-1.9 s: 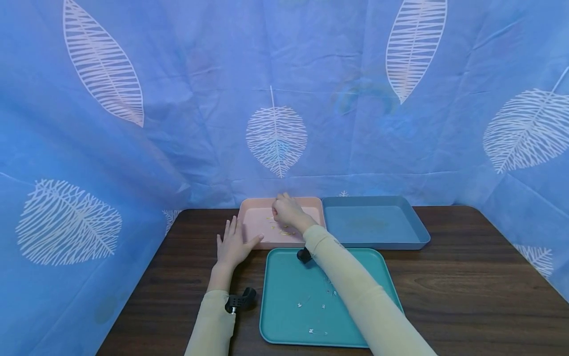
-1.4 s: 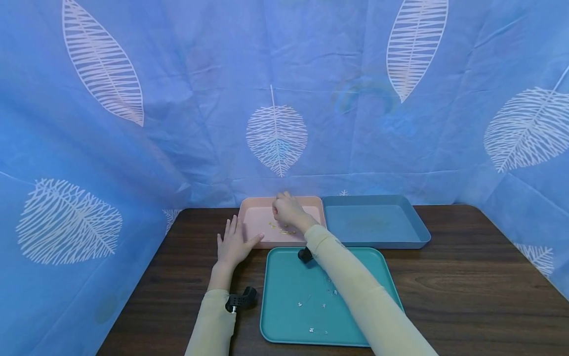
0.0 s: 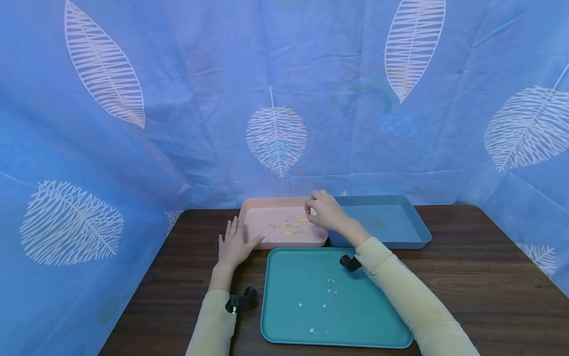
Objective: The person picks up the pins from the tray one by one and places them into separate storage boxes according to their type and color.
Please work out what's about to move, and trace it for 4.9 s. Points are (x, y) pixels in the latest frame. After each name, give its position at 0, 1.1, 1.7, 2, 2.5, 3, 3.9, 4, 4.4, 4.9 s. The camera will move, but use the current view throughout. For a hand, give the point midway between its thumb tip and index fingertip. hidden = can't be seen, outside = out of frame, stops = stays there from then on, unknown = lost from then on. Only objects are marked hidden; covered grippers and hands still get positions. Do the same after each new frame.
silver safety pin: (303, 304) (303, 304) (303, 304) (303, 304) hidden hidden (305, 305) (306, 305) (307, 303) (307, 287)
right hand: (316, 216) (372, 224) (400, 222) (404, 222) (410, 228) (410, 229) unknown

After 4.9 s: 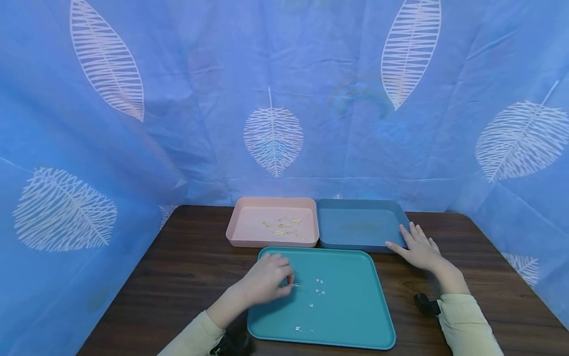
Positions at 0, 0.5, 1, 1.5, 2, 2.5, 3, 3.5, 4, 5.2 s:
silver safety pin: (297, 286) (300, 269) (314, 254) (325, 236) (335, 223) (340, 217) (340, 212) (339, 208) (343, 210) hidden
left hand: (297, 286) (300, 269) (313, 253) (326, 236) (337, 222) (342, 217) (342, 213) (342, 209) (346, 209) (341, 208)

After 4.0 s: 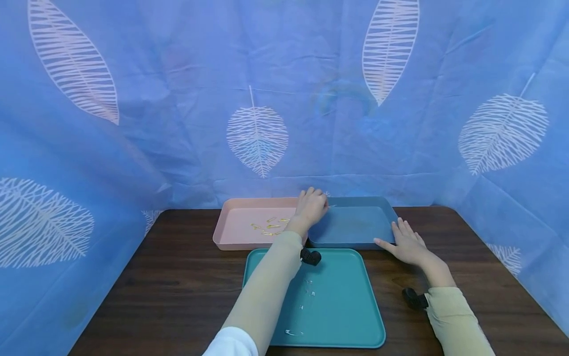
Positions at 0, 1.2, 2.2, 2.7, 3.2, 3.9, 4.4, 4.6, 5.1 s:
silver safety pin: (331, 208) hidden (323, 218) stops
silver safety pin: (307, 281) (307, 281) (307, 281) (307, 281) (307, 281) (307, 281) (306, 274) (307, 274) (308, 265)
left hand: (334, 207) (329, 206) (312, 220) (308, 238) (309, 258) (310, 273) (307, 272) stops

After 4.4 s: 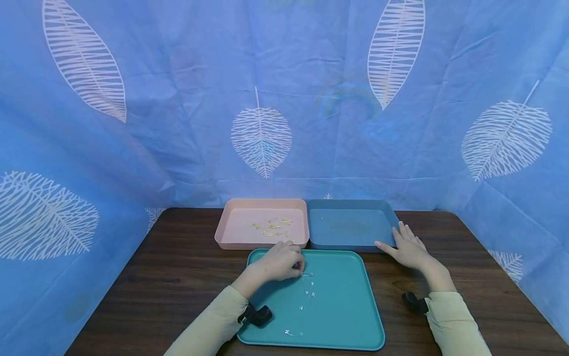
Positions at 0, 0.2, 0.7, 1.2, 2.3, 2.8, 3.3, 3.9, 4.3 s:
silver safety pin: (307, 275) (307, 275) (309, 266) (313, 260) (330, 233) (336, 218) (339, 217) (338, 220) (338, 223)
left hand: (308, 273) (306, 274) (306, 271) (311, 264) (329, 236) (336, 222) stops

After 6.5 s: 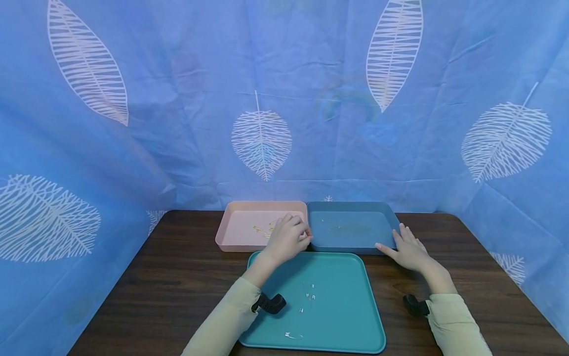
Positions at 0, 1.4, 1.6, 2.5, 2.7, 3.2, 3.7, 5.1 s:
silver safety pin: (308, 295) (308, 295) (308, 295) (303, 287) (301, 287) (299, 286) (299, 285) (326, 244)
left hand: (317, 238) (312, 284) (311, 286) (301, 287) (297, 287) (298, 287) (298, 285) (326, 248)

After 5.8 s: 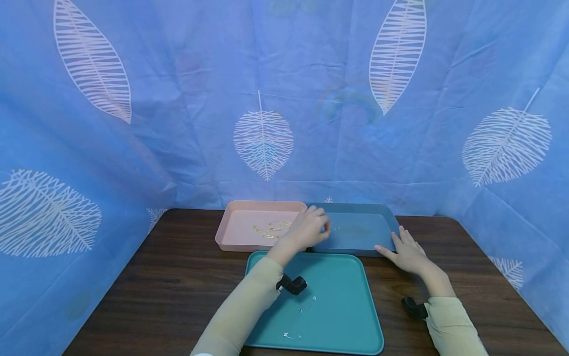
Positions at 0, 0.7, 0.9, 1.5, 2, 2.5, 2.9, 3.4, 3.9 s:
left hand: (334, 231) (332, 224) (332, 224) (330, 224) (330, 224) (327, 222) (326, 221) (322, 229) (315, 246)

